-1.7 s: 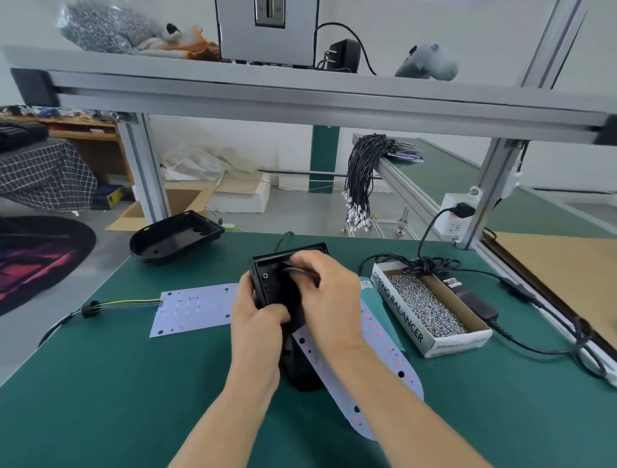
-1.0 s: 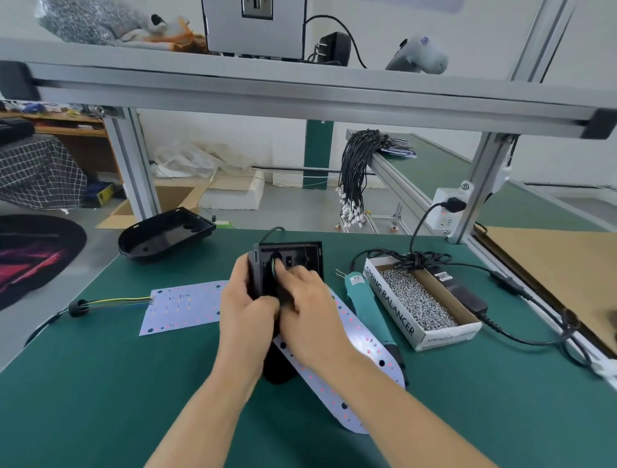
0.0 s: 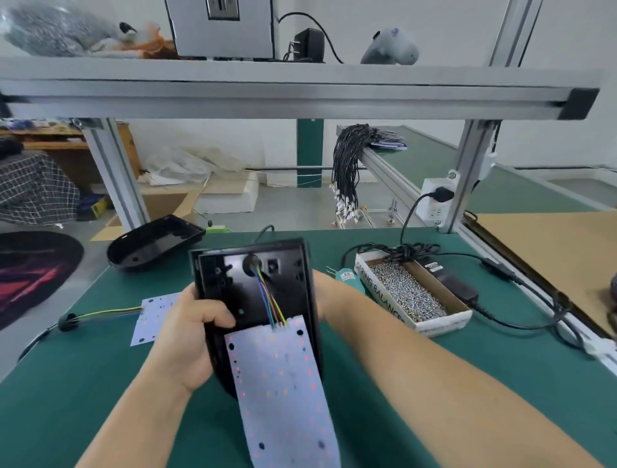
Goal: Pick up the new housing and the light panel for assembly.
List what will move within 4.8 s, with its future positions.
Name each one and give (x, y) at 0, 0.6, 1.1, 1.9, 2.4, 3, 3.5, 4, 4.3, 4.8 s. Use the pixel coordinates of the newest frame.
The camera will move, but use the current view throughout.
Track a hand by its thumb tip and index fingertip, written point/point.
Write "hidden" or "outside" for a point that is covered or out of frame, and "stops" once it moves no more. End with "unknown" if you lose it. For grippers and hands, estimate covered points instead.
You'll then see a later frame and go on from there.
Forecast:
black plastic lamp housing: (258, 314) (234, 314) (266, 317) (290, 312) (292, 312) (294, 317) (308, 335) (307, 340) (301, 335) (280, 329)
white LED light panel: (281, 396) (276, 340) (303, 359) (304, 312) (297, 302) (294, 317) (309, 335) (309, 340) (302, 333) (288, 340)
black panel cable with coloured wires: (265, 232) (381, 265) (433, 285) stops
left hand: (230, 330)/(238, 294) (210, 330)/(205, 313) (250, 301)/(249, 290) (254, 263)/(283, 269) (283, 280)/(278, 267) (269, 276)/(281, 272) (298, 275)/(297, 275) (298, 292)/(309, 284) (295, 286)/(297, 276) (287, 315)/(282, 291)
right hand: (265, 267)/(243, 288) (341, 273)/(336, 288) (319, 318)/(327, 315) (337, 283)/(331, 289) (315, 272)/(317, 280) (312, 301)/(332, 277) (325, 286)/(322, 282) (324, 291)/(321, 285) (326, 298)/(322, 282) (336, 262)/(292, 312)

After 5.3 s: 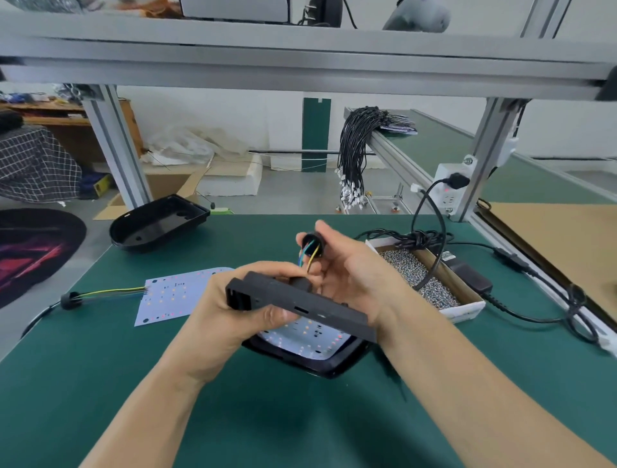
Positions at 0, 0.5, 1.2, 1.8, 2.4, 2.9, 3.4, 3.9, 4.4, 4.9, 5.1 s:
black plastic lamp housing: (304, 323) (304, 326) (306, 331) (303, 326) (306, 332) (321, 339) (319, 344) (317, 347) (313, 342) stops
white LED light panel: (304, 337) (302, 341) (306, 343) (303, 333) (305, 340) (323, 345) (323, 356) (314, 362) (311, 358) stops
black panel cable with coloured wires: (439, 251) (439, 250) (418, 262) (411, 236) (398, 241) (397, 246) (407, 246) (412, 253) (411, 251) (407, 246) (406, 247)
left hand: (300, 315)/(308, 273) (303, 319)/(303, 281) (306, 314)/(310, 285) (307, 313)/(298, 279) (310, 307)/(294, 292) (326, 311)/(314, 287) (323, 324)/(308, 296) (320, 340)/(305, 309) (312, 331)/(298, 306) (322, 330)/(307, 306) (316, 332)/(301, 307)
right hand: (310, 222)/(295, 243) (321, 246)/(312, 252) (306, 248)/(307, 259) (334, 223)/(338, 240) (320, 255)/(323, 262) (329, 257)/(336, 280) (350, 250)/(338, 260) (340, 288)/(326, 289) (323, 289)/(309, 292) (329, 289)/(314, 290) (329, 295)/(312, 293)

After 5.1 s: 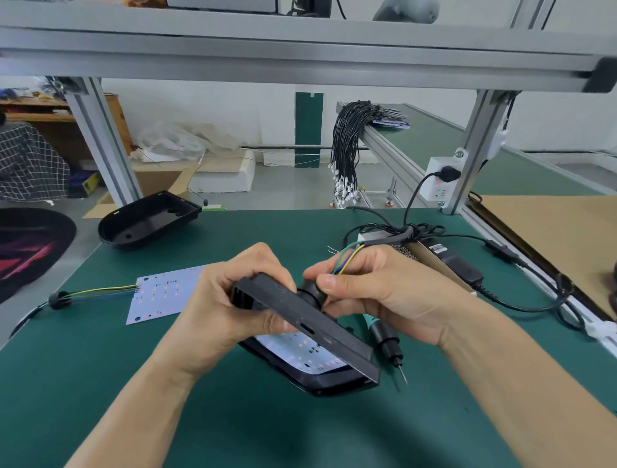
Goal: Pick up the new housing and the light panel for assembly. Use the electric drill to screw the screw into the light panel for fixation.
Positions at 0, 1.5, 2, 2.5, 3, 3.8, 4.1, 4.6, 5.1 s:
black plastic lamp housing: (307, 336) (251, 310) (280, 308) (291, 304) (259, 307) (246, 301) (245, 299) (267, 318) (278, 335)
white LED light panel: (301, 351) (259, 312) (282, 313) (294, 314) (269, 316) (258, 311) (255, 306) (271, 320) (279, 337)
teal electric screwdriver: (376, 326) (376, 326) (376, 326) (376, 326) (376, 326) (376, 326) (376, 326) (368, 305) (364, 294)
black panel cable with coloured wires: (397, 238) (353, 221) (361, 224) (362, 228) (353, 227) (347, 221) (318, 218) stops
left hand: (308, 324)/(293, 301) (257, 275)/(250, 259) (266, 279)/(266, 260) (270, 283)/(268, 261) (263, 297)/(247, 281) (259, 298)/(244, 274) (255, 289)/(243, 264) (269, 269)/(261, 257) (267, 289)/(245, 289)
right hand: (321, 288)/(304, 286) (274, 320)/(268, 248) (293, 241)/(284, 263) (279, 255)/(281, 267) (254, 252)/(252, 270) (251, 250)/(264, 269) (255, 315)/(259, 259) (276, 275)/(271, 261) (356, 316)/(384, 313)

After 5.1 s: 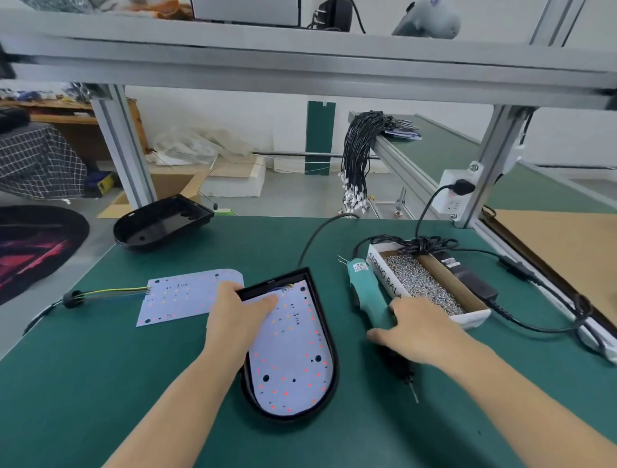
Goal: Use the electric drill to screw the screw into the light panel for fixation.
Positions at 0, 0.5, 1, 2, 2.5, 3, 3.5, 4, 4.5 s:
black plastic lamp housing: (287, 345) (299, 348) (295, 357) stops
white LED light panel: (288, 347) (302, 351) (306, 371) stops
teal electric screwdriver: (374, 307) (425, 259) (534, 235) (520, 262) (558, 261) (605, 260) (580, 251) (587, 252) (507, 239)
black panel cable with coloured wires: (323, 225) (323, 225) (323, 225) (347, 191) (343, 233) (343, 225) (331, 228) stops
left hand: (276, 297)/(254, 296) (296, 310)/(251, 287) (298, 251)/(273, 234) (325, 200)/(334, 198) (308, 220)/(326, 223) (306, 227)/(312, 224) (410, 287)/(410, 287) (432, 270)/(433, 266) (333, 307)/(331, 285)
right hand: (365, 329)/(395, 327) (400, 286)/(405, 272) (485, 268)/(492, 247) (480, 285)/(486, 272) (522, 267)/(515, 253) (569, 243)/(578, 245) (504, 258)/(526, 259) (513, 255)/(534, 260) (474, 208)/(497, 235)

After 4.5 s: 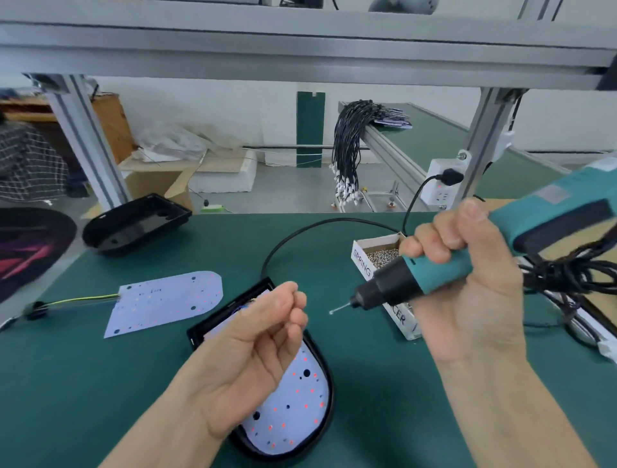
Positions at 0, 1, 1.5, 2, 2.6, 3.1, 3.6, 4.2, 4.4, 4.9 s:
black plastic lamp housing: (275, 376) (275, 376) (275, 376) (275, 376) (275, 376) (275, 376) (275, 376) (275, 376) (275, 376) (281, 359)
white LED light panel: (284, 391) (284, 391) (284, 391) (284, 391) (284, 391) (284, 391) (284, 391) (284, 391) (284, 391) (281, 362)
teal electric screwdriver: (492, 236) (417, 235) (424, 234) (425, 243) (421, 246) (420, 254) (422, 252) (427, 252) (419, 253) (418, 263)
small silver screw: hidden (258, 332) (263, 332) (273, 321) (271, 315) (270, 308) (276, 302) hidden hidden hidden
left hand: (294, 322)/(301, 292) (254, 359)/(268, 340) (263, 359)/(273, 335) (273, 328)/(276, 327) (273, 325)/(277, 313) (268, 321)/(275, 309) (274, 315)/(281, 299) (246, 334)/(237, 311) (220, 329)/(217, 313) (244, 362)/(229, 335)
right hand: (453, 204)/(478, 235) (377, 205)/(396, 235) (381, 208)/(404, 233) (374, 218)/(394, 246) (383, 208)/(404, 242) (381, 217)/(397, 248) (392, 218)/(394, 241) (388, 220)/(397, 241) (378, 225)/(390, 249) (417, 244)/(397, 249)

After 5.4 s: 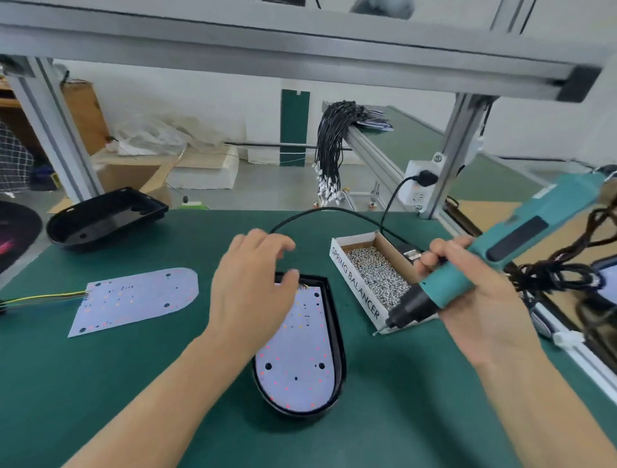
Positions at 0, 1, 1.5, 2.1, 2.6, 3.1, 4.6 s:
teal electric screwdriver: (494, 251) (552, 249) (562, 248) (482, 220) (464, 220) (456, 228) (451, 251)
small silver screw: hidden hidden hidden (319, 285) (313, 287) (313, 289) (323, 299)
left hand: (290, 267)/(292, 240) (377, 283)/(376, 291) (392, 273)/(398, 275) (313, 296)/(321, 282) (311, 301)/(320, 290) (306, 299)/(315, 292) (301, 312)/(287, 309)
right hand: (445, 248)/(462, 250) (486, 237)/(509, 248) (494, 235)/(519, 246) (436, 201)/(454, 221) (421, 201)/(443, 220) (403, 214)/(424, 232) (395, 235)/(417, 258)

